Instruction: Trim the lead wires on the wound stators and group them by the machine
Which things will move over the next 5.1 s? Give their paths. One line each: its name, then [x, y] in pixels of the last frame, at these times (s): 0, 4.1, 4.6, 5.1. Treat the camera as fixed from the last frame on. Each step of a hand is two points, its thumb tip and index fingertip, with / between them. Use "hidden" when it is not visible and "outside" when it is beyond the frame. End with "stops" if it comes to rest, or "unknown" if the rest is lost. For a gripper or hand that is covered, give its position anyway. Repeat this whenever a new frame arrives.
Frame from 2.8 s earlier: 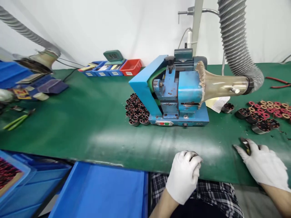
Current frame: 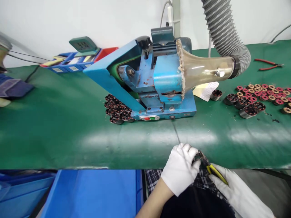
yellow-handled cutting pliers: [211, 168] [229, 116] [230, 119] [232, 123]
round copper-wound stator: [216, 95] [216, 95] [214, 96] [174, 150]
left hand: [198, 160]/[197, 157] [162, 143]/[163, 138] unknown
right hand: [208, 176]/[203, 166] [227, 116]/[229, 110] [211, 99]/[215, 99] [176, 159]/[175, 151]

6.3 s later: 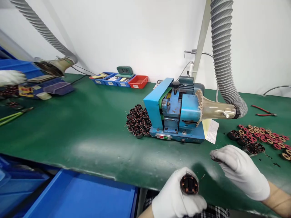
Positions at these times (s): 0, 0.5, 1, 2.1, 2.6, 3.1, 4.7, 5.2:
round copper-wound stator: [189, 185] [195, 194] [197, 206] outside outside outside hidden [191, 197]
left hand: [204, 196]/[197, 185] [192, 186]/[193, 181] outside/[201, 198] outside outside outside/[187, 209] unknown
right hand: [217, 160]/[208, 159] [203, 211]/[201, 204] [221, 160]/[214, 161] [201, 215]/[204, 216] outside [214, 214]/[207, 209] [214, 164]/[213, 178] [209, 195]/[207, 200]

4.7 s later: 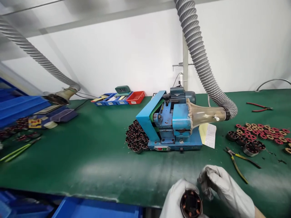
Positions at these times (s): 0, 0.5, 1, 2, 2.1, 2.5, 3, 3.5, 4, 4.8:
round copper-wound stator: hidden [189, 210] [192, 199] [185, 182] [185, 182] [185, 181] [186, 180] [186, 182] [186, 180] [183, 180]
right hand: [205, 170]/[208, 186] [206, 204]/[204, 211] [218, 163]/[211, 165] [190, 183]/[191, 188] [193, 184]/[192, 188] [196, 175]/[192, 179] [192, 175]/[190, 174] [201, 159]/[201, 160] [194, 169]/[190, 168] [194, 168]/[192, 161]

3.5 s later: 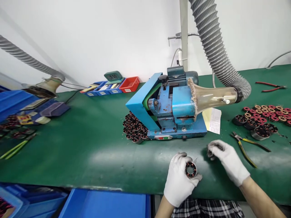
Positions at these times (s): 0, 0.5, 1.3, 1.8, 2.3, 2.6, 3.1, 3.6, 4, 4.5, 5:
round copper-wound stator: [191, 170] [191, 167] [187, 167] [189, 166] [188, 167] [187, 167] [187, 167] [187, 166] [187, 165] [186, 167] [182, 163]
left hand: [195, 175]/[193, 164] [194, 172]/[192, 164] [193, 172]/[185, 159] [184, 160]/[188, 162] unknown
right hand: [208, 147]/[206, 148] [199, 157]/[194, 155] [199, 157]/[196, 148] [182, 169]/[187, 146] [182, 169]/[186, 148] [184, 170]/[186, 148] [183, 171]/[185, 149] [185, 168]/[185, 150] [185, 166]/[184, 150] [186, 156]/[183, 157] [184, 157]/[180, 156]

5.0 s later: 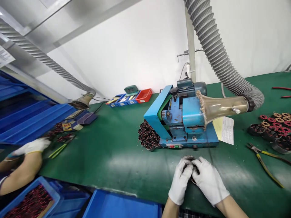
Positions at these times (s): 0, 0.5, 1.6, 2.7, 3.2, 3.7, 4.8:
round copper-wound stator: [194, 174] [193, 169] [199, 179] [202, 185] [202, 187] [202, 184] [206, 186]
left hand: [190, 165]/[194, 165] [197, 170]/[196, 170] [208, 190]/[195, 164] [214, 204]/[200, 172] [210, 200]/[203, 180] [208, 196]/[205, 177] [217, 195]/[209, 179]
right hand: [196, 167]/[191, 166] [195, 169]/[191, 162] [217, 154]/[215, 154] [216, 163]/[212, 155] unknown

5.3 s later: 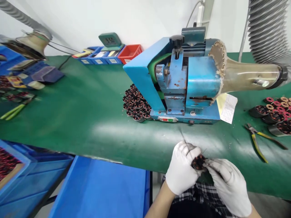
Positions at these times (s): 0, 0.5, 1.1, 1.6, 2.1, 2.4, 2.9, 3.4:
round copper-wound stator: [199, 162] [198, 161] [197, 160] [197, 162] [202, 162] [205, 161] [207, 162] [205, 163]
left hand: [199, 164]/[202, 153] [200, 165]/[201, 154] [205, 172]/[201, 149] [203, 173]/[191, 142] [207, 170]/[209, 145] [201, 166]/[209, 161] [201, 165]/[208, 166] [204, 164]/[209, 167]
right hand: [212, 166]/[207, 165] [210, 165]/[208, 164] [209, 149]/[206, 149] [215, 148]/[211, 147] unknown

